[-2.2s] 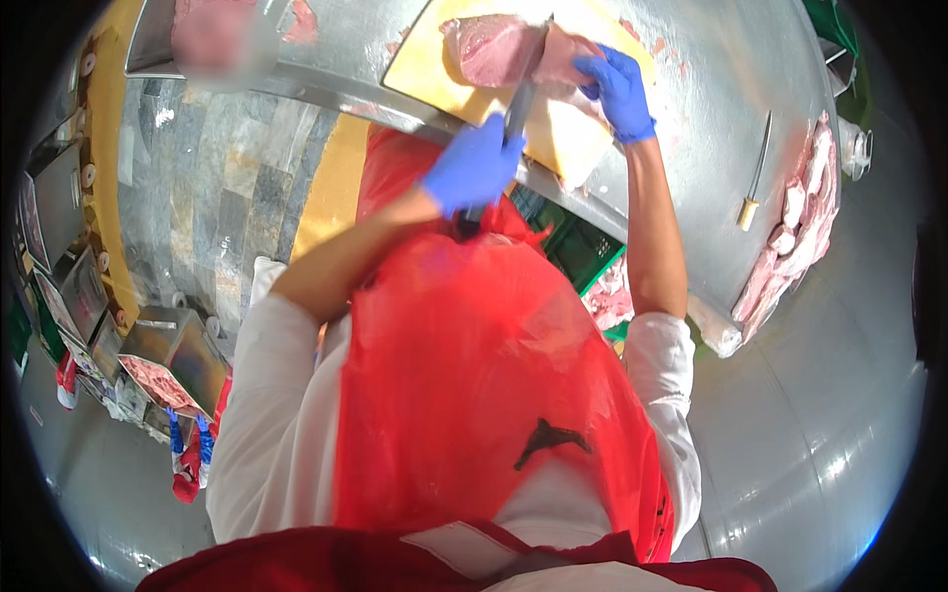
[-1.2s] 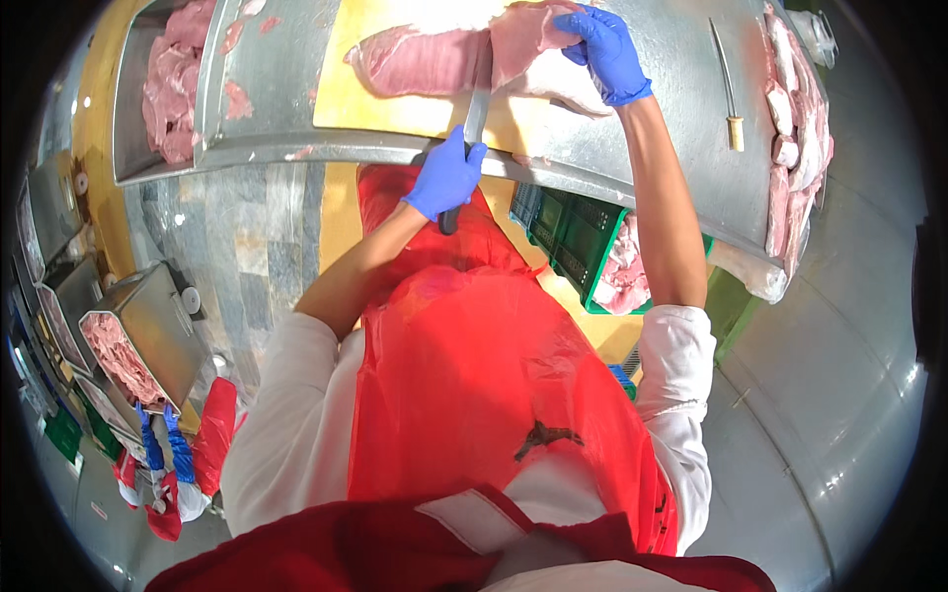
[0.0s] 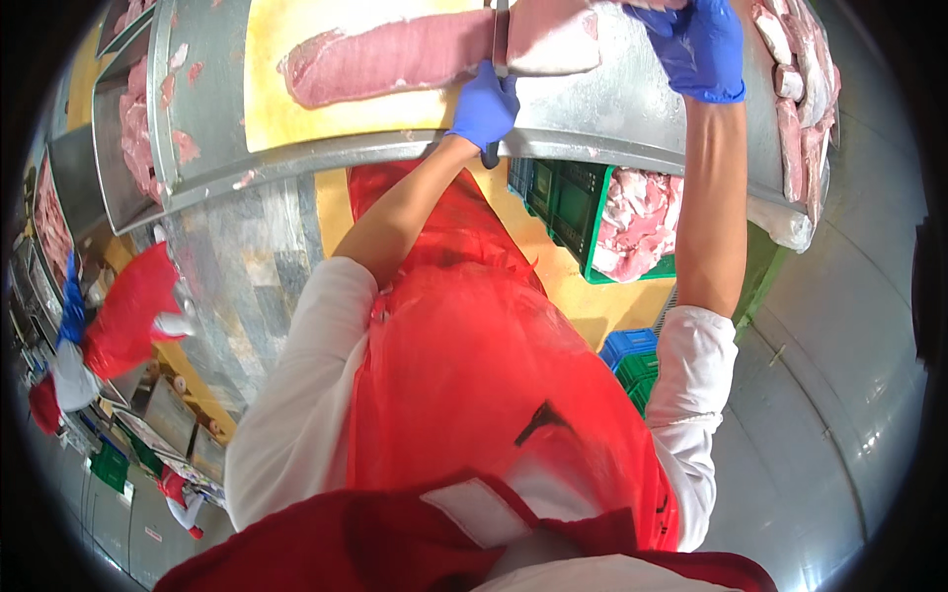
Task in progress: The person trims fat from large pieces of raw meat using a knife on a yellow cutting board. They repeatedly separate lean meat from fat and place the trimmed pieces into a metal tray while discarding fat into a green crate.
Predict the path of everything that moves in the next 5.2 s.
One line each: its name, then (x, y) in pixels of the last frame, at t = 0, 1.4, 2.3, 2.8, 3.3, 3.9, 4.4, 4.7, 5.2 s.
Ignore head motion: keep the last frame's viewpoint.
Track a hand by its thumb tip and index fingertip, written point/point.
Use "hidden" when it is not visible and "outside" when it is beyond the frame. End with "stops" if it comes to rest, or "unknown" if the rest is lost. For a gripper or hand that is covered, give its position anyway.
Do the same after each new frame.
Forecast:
large knife with black handle: (499, 59) (598, 143) (499, 104) (439, 72) (498, 113) (272, 200) (218, 231) (178, 226) (200, 198)
long pink pork loin: (437, 53) (479, 57) (458, 54) (458, 54) (450, 50) (454, 60) (271, 92) (208, 118) (203, 119)
broad long sheet of fatty meat: (592, 6) (786, 124) (672, 259) (663, 241) hidden hidden hidden hidden hidden
left hand: (504, 104)/(492, 93) (618, 159)/(605, 151) (494, 136)/(487, 136) (435, 116)/(431, 84) (481, 128)/(471, 146) (296, 223)/(315, 225) (230, 256)/(243, 252) (197, 229)/(209, 225) (224, 194)/(227, 197)
right hand: outside (877, 182)/(895, 182) (640, 251)/(636, 255) (566, 170)/(574, 162) (554, 124)/(572, 88) (535, 125)/(519, 105) unknown

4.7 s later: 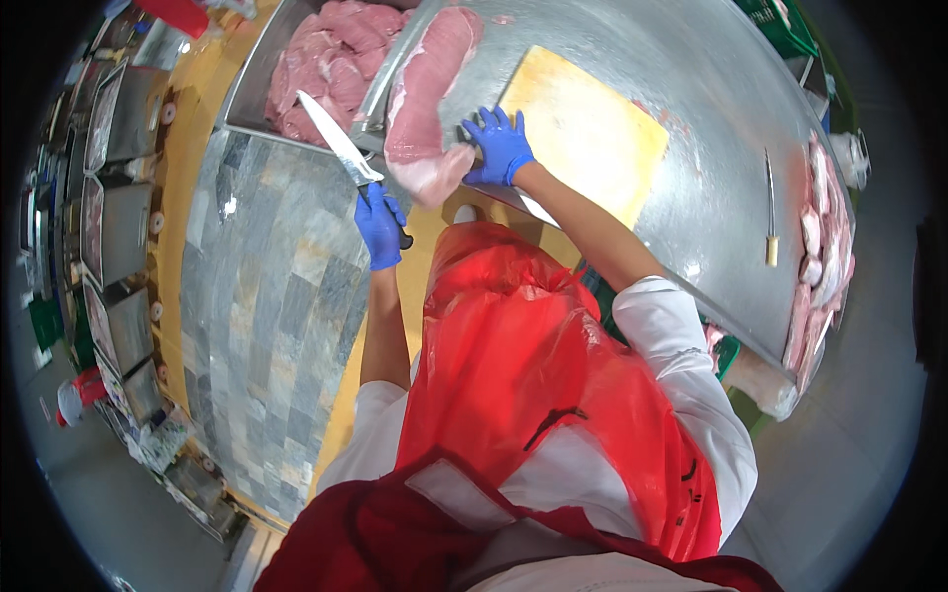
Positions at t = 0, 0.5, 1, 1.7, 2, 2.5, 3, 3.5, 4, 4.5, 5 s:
large knife with black handle: (357, 166) (357, 161) (337, 144) (523, 89) (519, 170) (568, 135) (579, 148) (587, 158) (584, 159) (546, 145) (597, 165)
long pink pork loin: (422, 104) (415, 100) (414, 105) (534, 98) (546, 110) (532, 94) (533, 97) (541, 104) (546, 111) stops
small white fat trimming: hidden hidden hidden hidden hidden hidden (611, 130) (614, 142) (610, 156) (605, 161) (623, 170)
left hand: (375, 182)/(386, 188) (386, 174)/(382, 177) (371, 173)/(361, 169) (556, 117)/(545, 120) (532, 209)/(519, 204) (568, 153)/(558, 155) (577, 175)/(567, 177) (584, 186)/(575, 188) (582, 175)/(573, 176) (541, 164)/(538, 168) (584, 184)/(572, 177)
right hand: (471, 173)/(466, 115) (385, 164)/(401, 110) (383, 128)/(395, 138) (595, 113)/(600, 82) (600, 187)/(627, 150) (613, 148)/(615, 121) (612, 144)/(615, 124) (612, 160)/(625, 128) (610, 170)/(627, 149) (608, 167)/(608, 161) (613, 173)/(616, 173)

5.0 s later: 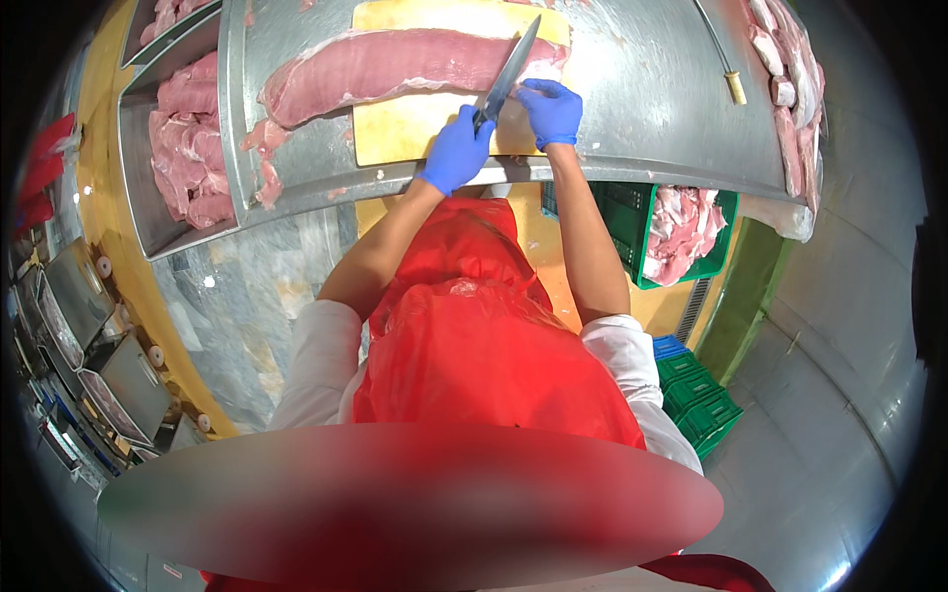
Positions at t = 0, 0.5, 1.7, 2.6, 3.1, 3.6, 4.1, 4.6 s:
large knife with black handle: (498, 92) (517, 91) (603, 131) (533, 102) (539, 115) (571, 110) (305, 128) (290, 125)
small white fat trimming: (530, 80) (546, 71) (810, 262) hidden hidden hidden hidden hidden
small pink meat scrap: hidden hidden hidden (526, 58) (526, 63) (549, 57) hidden hidden
left hand: (492, 121)/(476, 118) (510, 127)/(493, 122) (603, 157)/(587, 149) (546, 115)/(529, 121) (554, 126)/(537, 124) (587, 127)/(576, 129) (313, 164)/(301, 154) (297, 159)/(294, 154)
right hand: (520, 90)/(524, 86) (553, 91)/(556, 86) (799, 266)/(803, 261) (533, 53)/(531, 50) (536, 58)/(531, 55) (547, 41)/(539, 33) (742, 205)/(753, 202) (483, 65)/(470, 32)

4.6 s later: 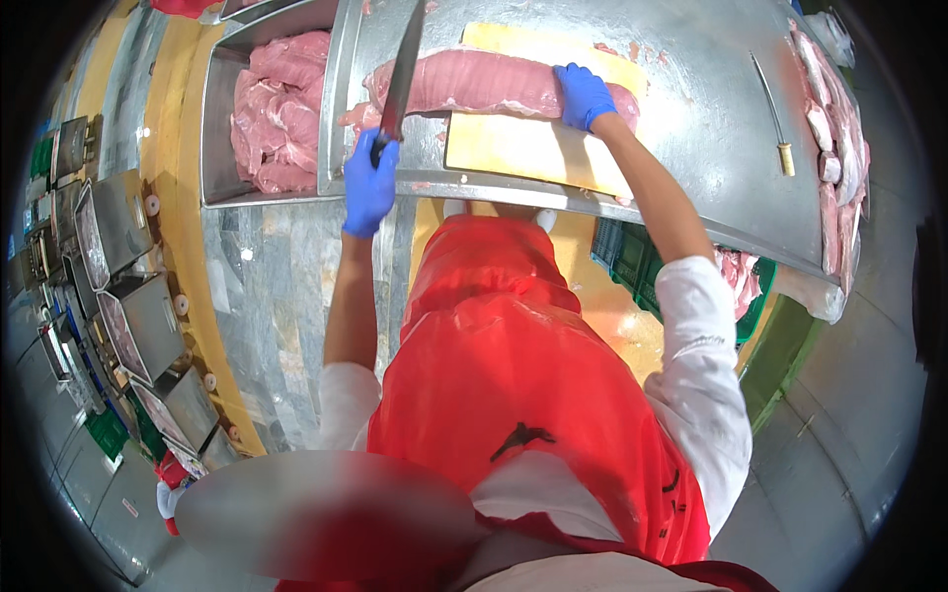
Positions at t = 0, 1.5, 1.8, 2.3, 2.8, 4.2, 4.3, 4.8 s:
large knife with black handle: (393, 112) (503, 103) (390, 135) (548, 89) (546, 106) (352, 151) (346, 154) (397, 125)
long pink pork loin: (501, 84) (567, 81) stops
tapered strip of fatty meat: hidden hidden hidden (562, 106) (558, 111) (557, 182) (577, 198) (762, 345)
left hand: (393, 144)/(390, 139) (491, 111)/(481, 103) (383, 141)/(376, 135) (534, 96)/(520, 87) (537, 111)/(525, 99) (338, 158)/(336, 149) (329, 165)/(324, 157) (389, 148)/(383, 143)
right hand: (567, 101)/(560, 69) (560, 215)/(573, 207) (571, 111)/(592, 115) (571, 100)/(572, 105) (572, 107)/(569, 111) (600, 207)/(607, 205) (609, 226)/(618, 223) (743, 328)/(746, 333)

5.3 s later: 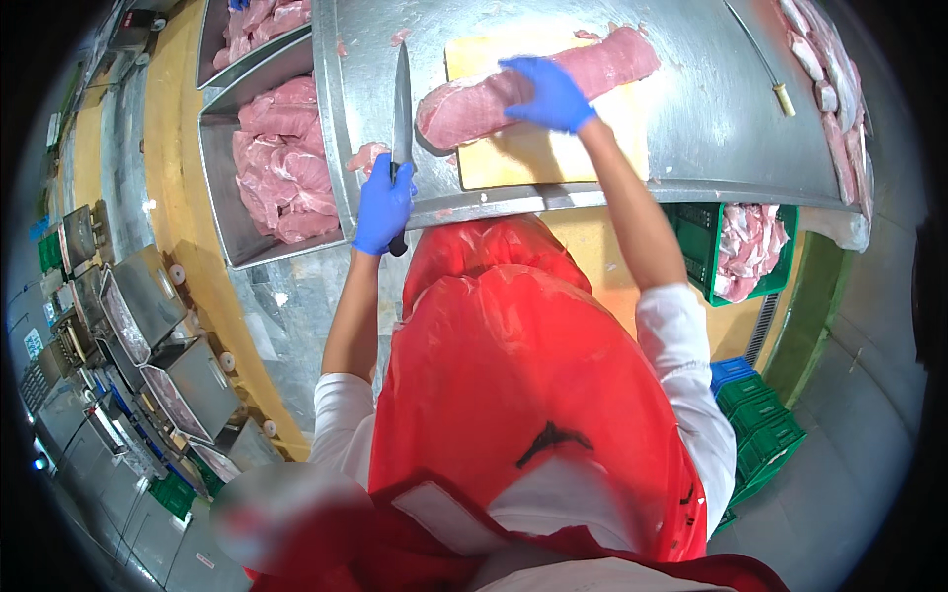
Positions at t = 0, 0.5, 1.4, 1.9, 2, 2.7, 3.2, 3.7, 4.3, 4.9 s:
large knife with black handle: (401, 148) (359, 179) (347, 161) (522, 56) (520, 41) (512, 91) (480, 132) (496, 138) (523, 124) (540, 118)
long pink pork loin: (536, 89) (528, 98) (505, 77) (505, 77) (505, 77) (505, 77) (492, 77) (492, 90) (489, 99) (490, 98)
left hand: (406, 167)/(406, 168) (369, 197)/(372, 201) (357, 179)/(359, 178) (514, 70)/(520, 40) (513, 54)/(518, 29) (507, 115)/(505, 81) (489, 161)/(466, 136) (519, 158)/(483, 142) (537, 134)/(507, 117) (555, 131)/(527, 111)
right hand: (510, 113)/(506, 66) (563, 111)/(556, 73) (498, 139)/(509, 123) (533, 163)/(532, 152) (557, 153)/(554, 144) (561, 122)/(552, 121) (532, 62)/(499, 31) (563, 72)/(536, 53) (567, 78)/(546, 56) (568, 78)/(546, 52)

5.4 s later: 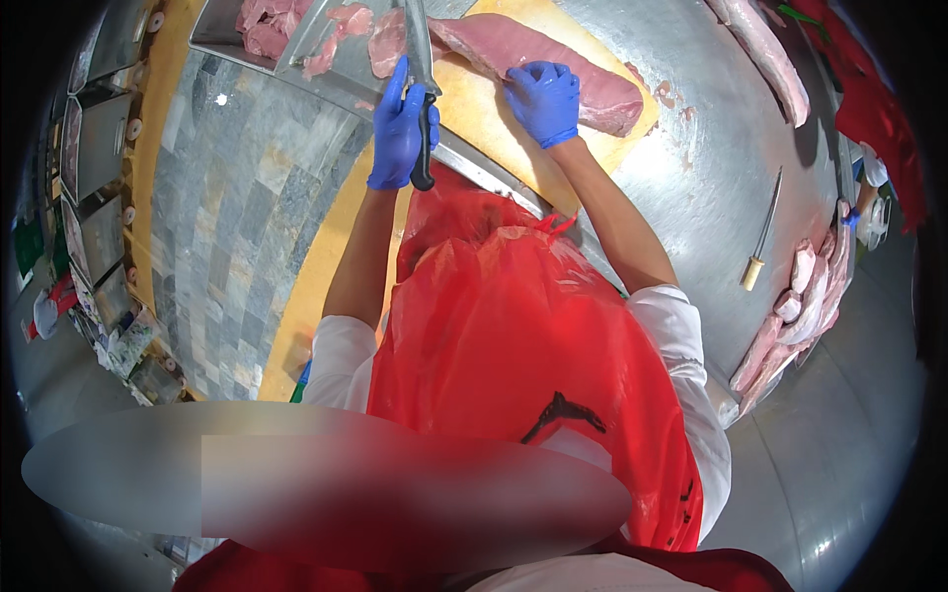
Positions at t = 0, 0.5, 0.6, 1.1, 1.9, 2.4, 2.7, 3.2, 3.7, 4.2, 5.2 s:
large knife with black handle: (421, 77) (480, 85) (496, 82) (502, 107) (534, 123) (567, 120) (573, 136) (595, 120) (620, 112) (629, 123) (607, 198)
thin ragged strip of meat: hidden (520, 78) (532, 79) (551, 81) (597, 122) (637, 128) (649, 133) (672, 144) (681, 152) (680, 174) (761, 306)
left hand: (421, 91)/(405, 61) (474, 100)/(479, 65) (488, 100)/(494, 66) (495, 126)/(502, 90) (528, 140)/(536, 104) (559, 136)/(568, 105) (568, 149)/(573, 114) (588, 136)/(592, 104) (608, 143)/(612, 104) (621, 141)/(626, 99) (590, 217)/(613, 181)
right hand: (510, 86)/(509, 75) (526, 79)/(528, 76) (532, 79)/(537, 76) (549, 79)/(559, 76) (616, 115)/(615, 110) (650, 143)/(653, 135) (682, 150)/(684, 142) (704, 166)/(705, 160) (716, 188)/(721, 180) (719, 212)/(725, 205) (767, 336)/(774, 329)

